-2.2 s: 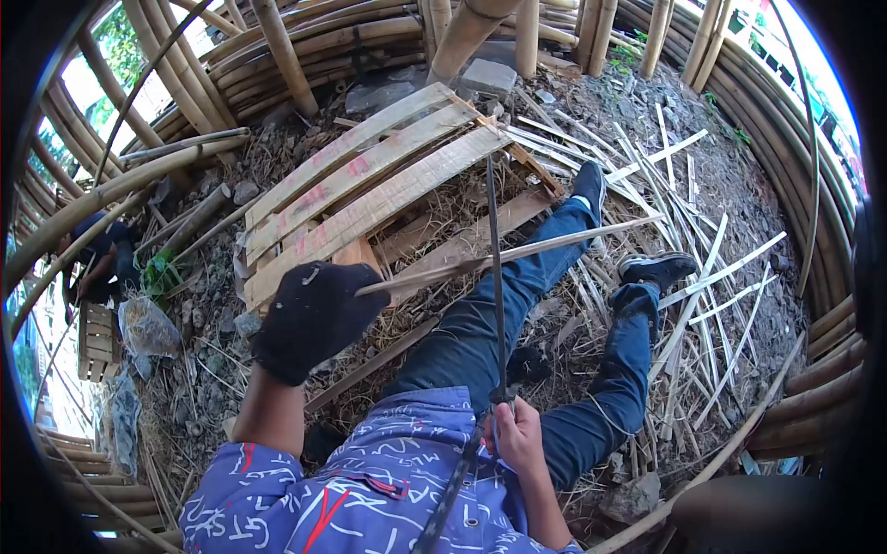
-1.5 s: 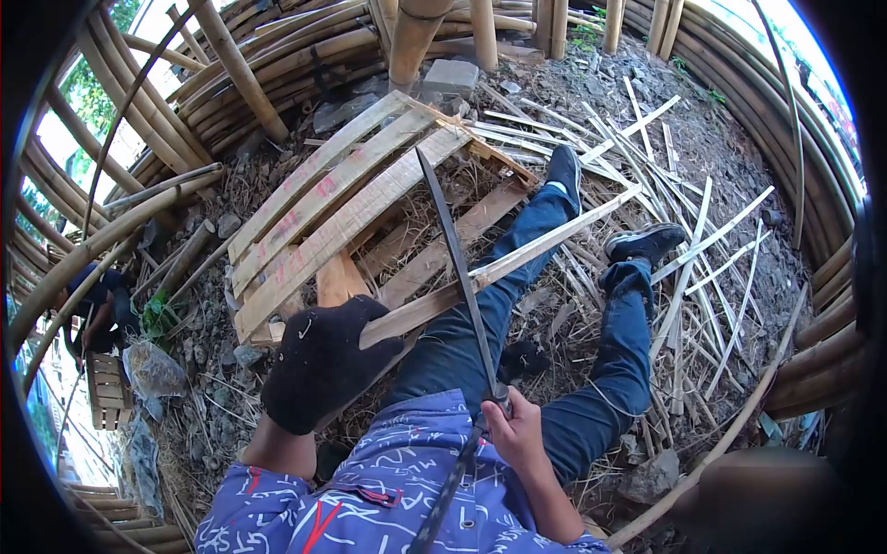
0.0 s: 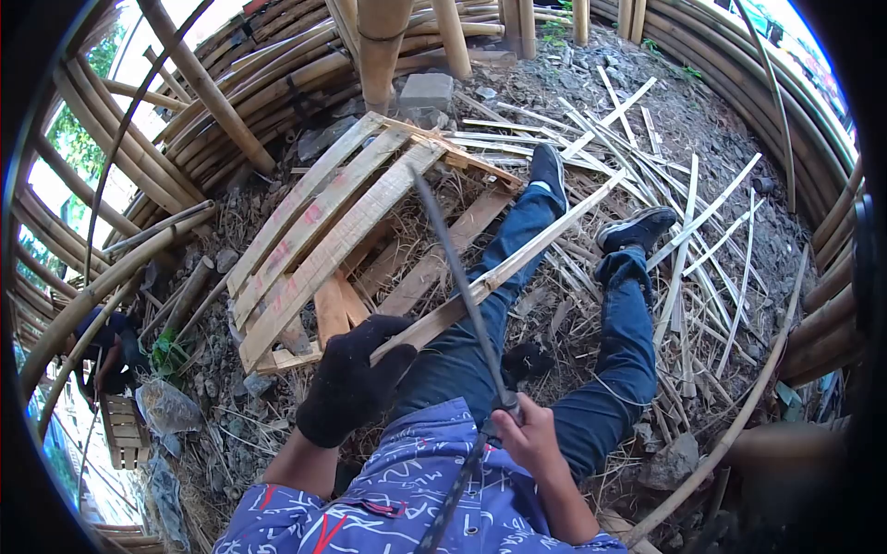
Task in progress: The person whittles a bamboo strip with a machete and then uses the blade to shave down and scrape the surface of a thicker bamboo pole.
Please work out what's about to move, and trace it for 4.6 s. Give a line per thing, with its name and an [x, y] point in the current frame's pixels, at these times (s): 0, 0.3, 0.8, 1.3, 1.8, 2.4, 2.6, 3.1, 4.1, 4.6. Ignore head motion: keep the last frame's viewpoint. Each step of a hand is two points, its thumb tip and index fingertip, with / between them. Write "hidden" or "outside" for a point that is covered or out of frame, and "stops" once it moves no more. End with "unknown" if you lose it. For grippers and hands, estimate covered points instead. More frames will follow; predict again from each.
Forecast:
machete: [463, 288] [471, 269] [461, 279] [485, 289] [488, 287] [478, 304] [478, 303] [500, 294] [485, 285] [461, 304]
thin pale bamboo strip: [499, 273] [502, 273] [498, 272] [507, 273] [509, 271] [522, 287] [518, 291] [518, 291] [509, 290] [506, 291]
left hand: [410, 347]/[406, 327] [412, 345]/[413, 321] [403, 340]/[409, 316] [410, 341]/[417, 318] [414, 341]/[420, 314] [440, 369]/[439, 392] [436, 382]/[424, 398] [430, 395]/[433, 386] [430, 383]/[421, 394] [418, 394]/[428, 377]
right hand: [492, 409]/[506, 414] [492, 394]/[505, 403] [498, 390]/[515, 398] [507, 400]/[523, 412] [507, 402]/[522, 413] [522, 410]/[538, 415] [520, 414]/[539, 417] [537, 387]/[552, 393] [515, 392]/[530, 401] [512, 405]/[530, 410]

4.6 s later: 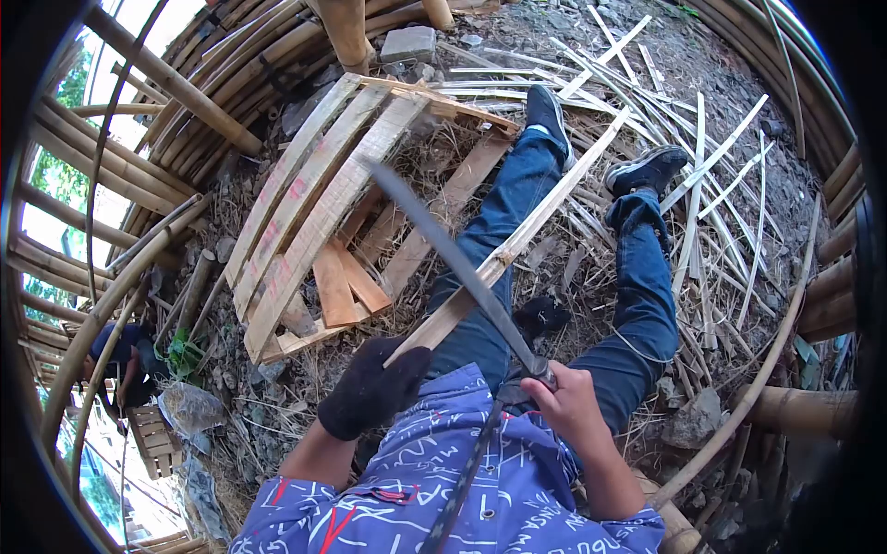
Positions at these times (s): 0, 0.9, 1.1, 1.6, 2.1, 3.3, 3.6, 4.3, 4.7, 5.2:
machete: [462, 266] [465, 263] [489, 245] [545, 232] [480, 223] [501, 231] [472, 255] [447, 255] [449, 262] [478, 253]
left hand: [421, 374]/[428, 356] [421, 378]/[421, 369] [427, 378]/[427, 369] [431, 375]/[418, 381] [434, 370]/[426, 376] [439, 362]/[421, 381] [439, 351]/[425, 379] [446, 364]/[429, 378] [443, 360]/[433, 384] [435, 366]/[421, 388]
right hand: [526, 375]/[546, 379] [516, 384]/[535, 392] [533, 357]/[545, 361] [547, 333]/[561, 347] [516, 351]/[521, 371] [524, 329]/[536, 350] [528, 350]/[538, 364] [519, 355]/[533, 366] [512, 370]/[528, 376] [525, 351]/[547, 364]

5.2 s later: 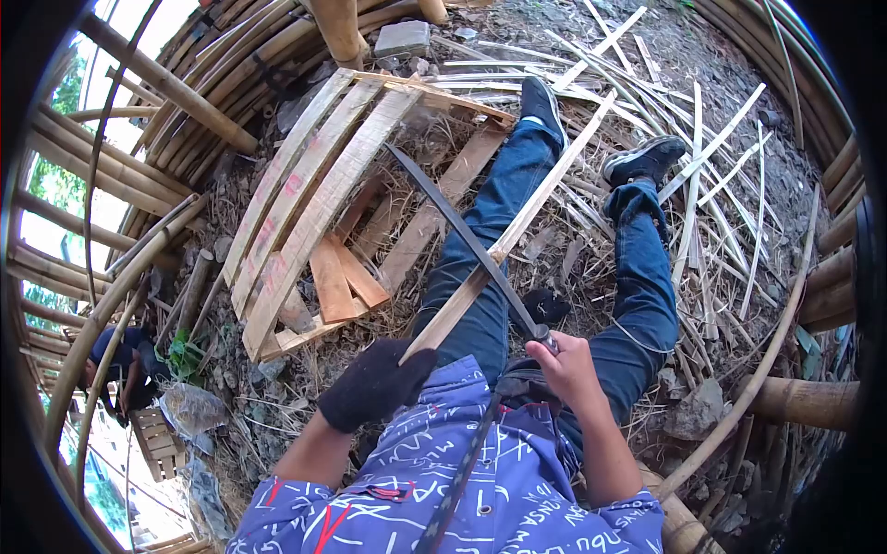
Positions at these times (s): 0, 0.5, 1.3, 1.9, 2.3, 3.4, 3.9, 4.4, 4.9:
machete: [474, 244] [470, 258] [454, 262] [459, 253] [463, 237] [470, 254] [513, 261] [532, 267] [503, 297]
thin pale bamboo strip: [510, 237] [504, 236] [497, 232] [493, 234] [489, 232] [491, 237] [474, 246] [478, 244] [506, 246]
left hand: [432, 358]/[418, 381] [421, 356]/[409, 384] [409, 354]/[399, 383] [406, 358]/[398, 380] [413, 346]/[401, 372] [405, 366]/[394, 382] [378, 371]/[359, 354] [435, 304]/[422, 302] [434, 335]/[429, 332]
right hand: [523, 342]/[546, 355] [531, 351]/[548, 360] [505, 359]/[523, 370] [506, 344]/[527, 354] [490, 350]/[508, 362] [518, 342]/[540, 353] [535, 346]/[546, 369] [542, 349]/[546, 370] [518, 339]/[525, 365]

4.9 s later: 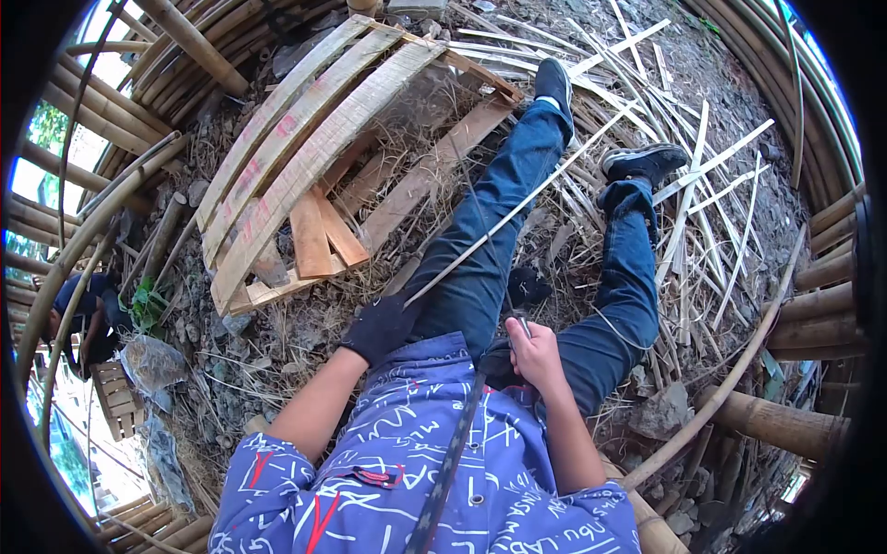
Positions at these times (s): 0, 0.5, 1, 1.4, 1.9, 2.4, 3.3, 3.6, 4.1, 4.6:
machete: [499, 270] [485, 241] [487, 210] [501, 200] [462, 206] [463, 218] [480, 203] [505, 192] [661, 265] [785, 330]
thin pale bamboo strip: [506, 219] [517, 216] [544, 198] [555, 192] [546, 179] [556, 182] [555, 187] [554, 188] [611, 151] [745, 208]
left hand: [420, 301]/[413, 299] [435, 299]/[417, 296] [472, 255]/[447, 258] [479, 246]/[455, 255] [472, 241]/[451, 249] [476, 251]/[461, 249] [477, 250]/[456, 250] [473, 253]/[453, 255] [559, 223]/[551, 217] [553, 186]/[556, 173]
right hand: [510, 316]/[513, 344] [522, 303]/[539, 322] [520, 278]/[535, 293] [521, 267]/[528, 286] [505, 267]/[523, 281] [509, 281]/[535, 290] [520, 266]/[540, 278] [539, 256]/[555, 270] [651, 270]/[636, 289] [734, 397]/[707, 399]

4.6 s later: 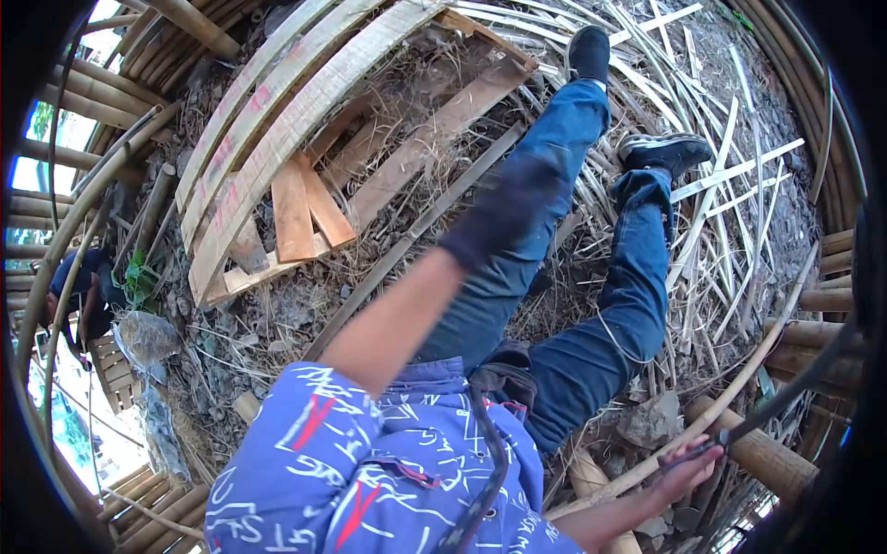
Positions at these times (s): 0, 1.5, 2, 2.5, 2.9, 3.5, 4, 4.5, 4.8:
machete: [790, 388] [743, 273] [695, 258] [601, 196] [536, 206] [512, 268] [508, 280] [529, 242] [554, 231]
wide brownish bamboo slat: [416, 235] [504, 157] [602, 159] [617, 198] [619, 238] [603, 274] [588, 270] [597, 246] [615, 243]
left hand: [568, 189]/[574, 172] [384, 327]/[373, 304] [495, 279]/[480, 254] [498, 300]/[480, 281] [471, 339]/[443, 329] [458, 362]/[428, 352] [441, 364]/[416, 348] [453, 356]/[424, 342] [472, 349]/[447, 333]
right hand: [724, 446]/[698, 437] [670, 411]/[633, 409] [642, 394]/[604, 398] [598, 339]/[594, 350] [596, 342]/[628, 346] [595, 358]/[633, 352] [594, 364]/[635, 354] [590, 362]/[627, 353] [616, 346]/[650, 345]

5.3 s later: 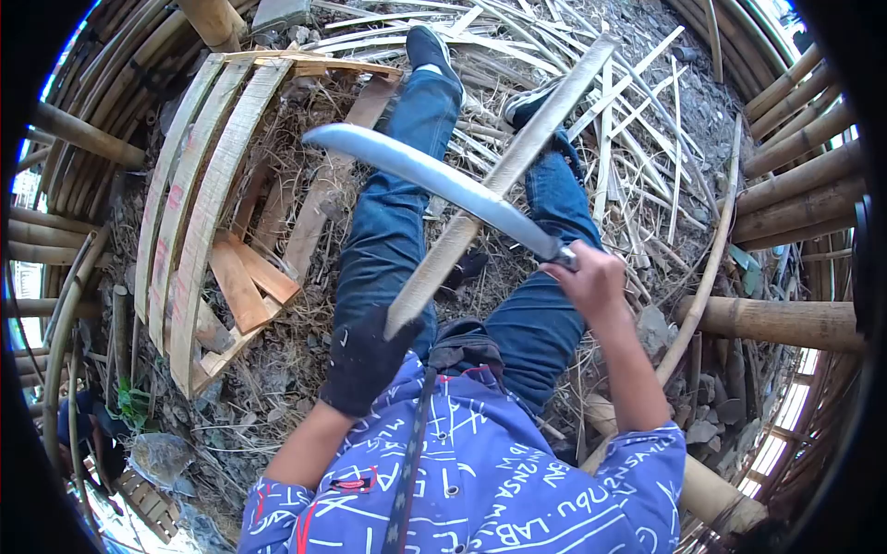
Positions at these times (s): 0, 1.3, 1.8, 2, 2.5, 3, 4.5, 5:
machete: [446, 183] [447, 166] [523, 134] [449, 172] [557, 113] [540, 132] [428, 154] [590, 90]
wide brownish bamboo slat: [496, 187] [477, 190] [470, 208] [483, 202] [474, 217] [523, 206] [536, 191] [524, 222]
left hand: [418, 333]/[394, 326] [382, 338]/[363, 326] [364, 353]/[344, 342] [372, 357]/[342, 351] [356, 367]/[323, 361] [352, 368]/[321, 356] [398, 334]/[382, 369] [397, 354]/[387, 366]
right hand: [536, 269]/[575, 264] [542, 256]/[574, 252] [578, 222]/[602, 230] [554, 258]/[581, 258] [603, 213]/[622, 228] [599, 227]/[615, 248] [532, 290]/[562, 288] [621, 227]/[630, 246]

